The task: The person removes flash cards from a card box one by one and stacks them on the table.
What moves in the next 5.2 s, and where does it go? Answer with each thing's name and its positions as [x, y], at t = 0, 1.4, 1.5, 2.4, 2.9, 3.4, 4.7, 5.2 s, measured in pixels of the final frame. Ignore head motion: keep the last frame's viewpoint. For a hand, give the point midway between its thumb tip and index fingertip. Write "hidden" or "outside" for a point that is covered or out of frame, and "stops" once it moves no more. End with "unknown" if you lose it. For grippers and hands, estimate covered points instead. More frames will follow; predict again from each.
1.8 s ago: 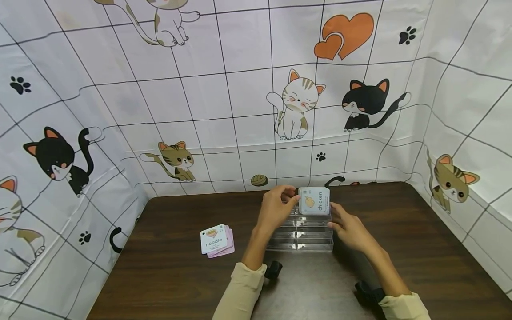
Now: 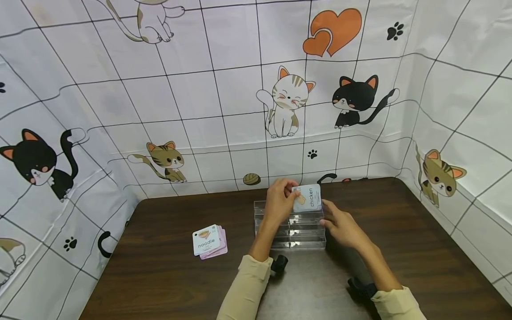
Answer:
light blue chicken flash card: [306, 197] [297, 190] [297, 190] [287, 195] [278, 197] [267, 198] [246, 204] [240, 205]
left hand: [300, 189] [289, 181] [289, 181] [279, 185] [271, 187] [259, 187] [237, 193] [231, 195]

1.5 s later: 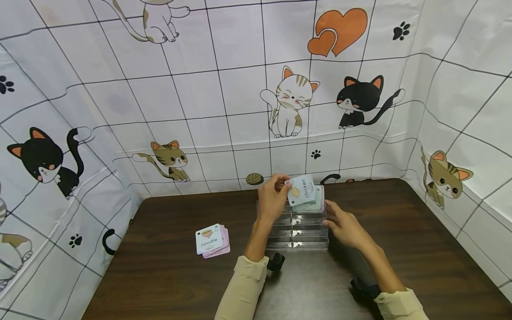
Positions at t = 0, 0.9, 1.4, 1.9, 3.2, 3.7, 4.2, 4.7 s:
light blue chicken flash card: [300, 190] [290, 195] [281, 197] [270, 198] [249, 204] [242, 204] [238, 207] [232, 210]
left hand: [293, 181] [282, 185] [274, 187] [262, 187] [240, 193] [234, 194] [229, 196] [223, 200]

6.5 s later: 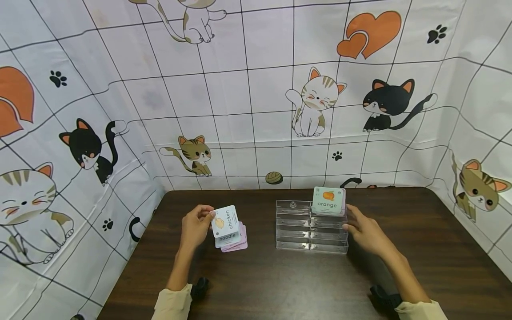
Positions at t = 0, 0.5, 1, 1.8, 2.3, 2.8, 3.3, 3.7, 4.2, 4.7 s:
light blue chicken flash card: [225, 221] [228, 226] [228, 228] [229, 231] stops
left hand: [216, 211] [220, 216] [221, 216] [221, 218] [221, 214] [231, 208] [246, 203] [257, 199] [270, 194] [287, 190]

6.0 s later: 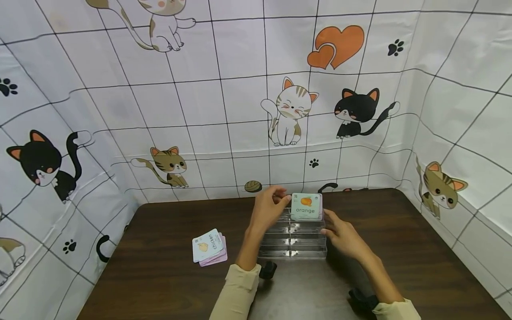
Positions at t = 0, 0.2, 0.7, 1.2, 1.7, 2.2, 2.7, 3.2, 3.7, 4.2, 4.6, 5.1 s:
green flash card with orange picture: [306, 206] [306, 206] [306, 207] [306, 207] [305, 207] [306, 207] [305, 206] [304, 203] [303, 199] [302, 201] [298, 201] [292, 203]

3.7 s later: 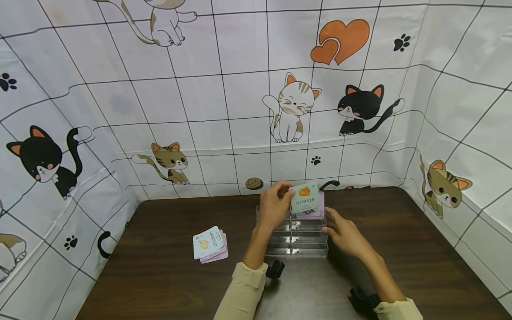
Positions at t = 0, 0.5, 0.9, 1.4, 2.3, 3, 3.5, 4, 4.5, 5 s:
green flash card with orange picture: [305, 197] [304, 198] [300, 199] [294, 201] [281, 204] [265, 205] [251, 208] [245, 207] [233, 211] [223, 213]
left hand: [297, 189] [294, 189] [291, 190] [285, 192] [273, 194] [256, 195] [244, 197] [237, 198] [225, 201] [214, 203]

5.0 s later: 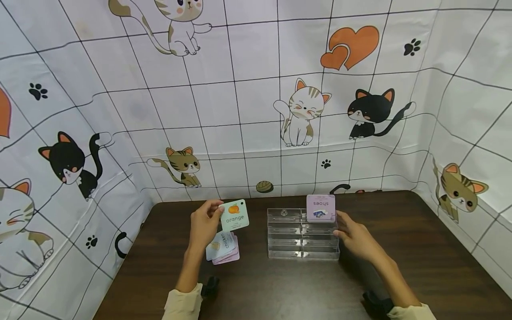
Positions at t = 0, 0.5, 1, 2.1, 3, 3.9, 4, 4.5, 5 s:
green flash card with orange picture: [234, 215] [232, 216] [227, 219] [218, 223] [214, 224] [214, 227] [216, 229] [218, 232] [219, 237]
left hand: [226, 205] [223, 206] [217, 209] [208, 213] [205, 214] [205, 218] [206, 218] [208, 221] [211, 226]

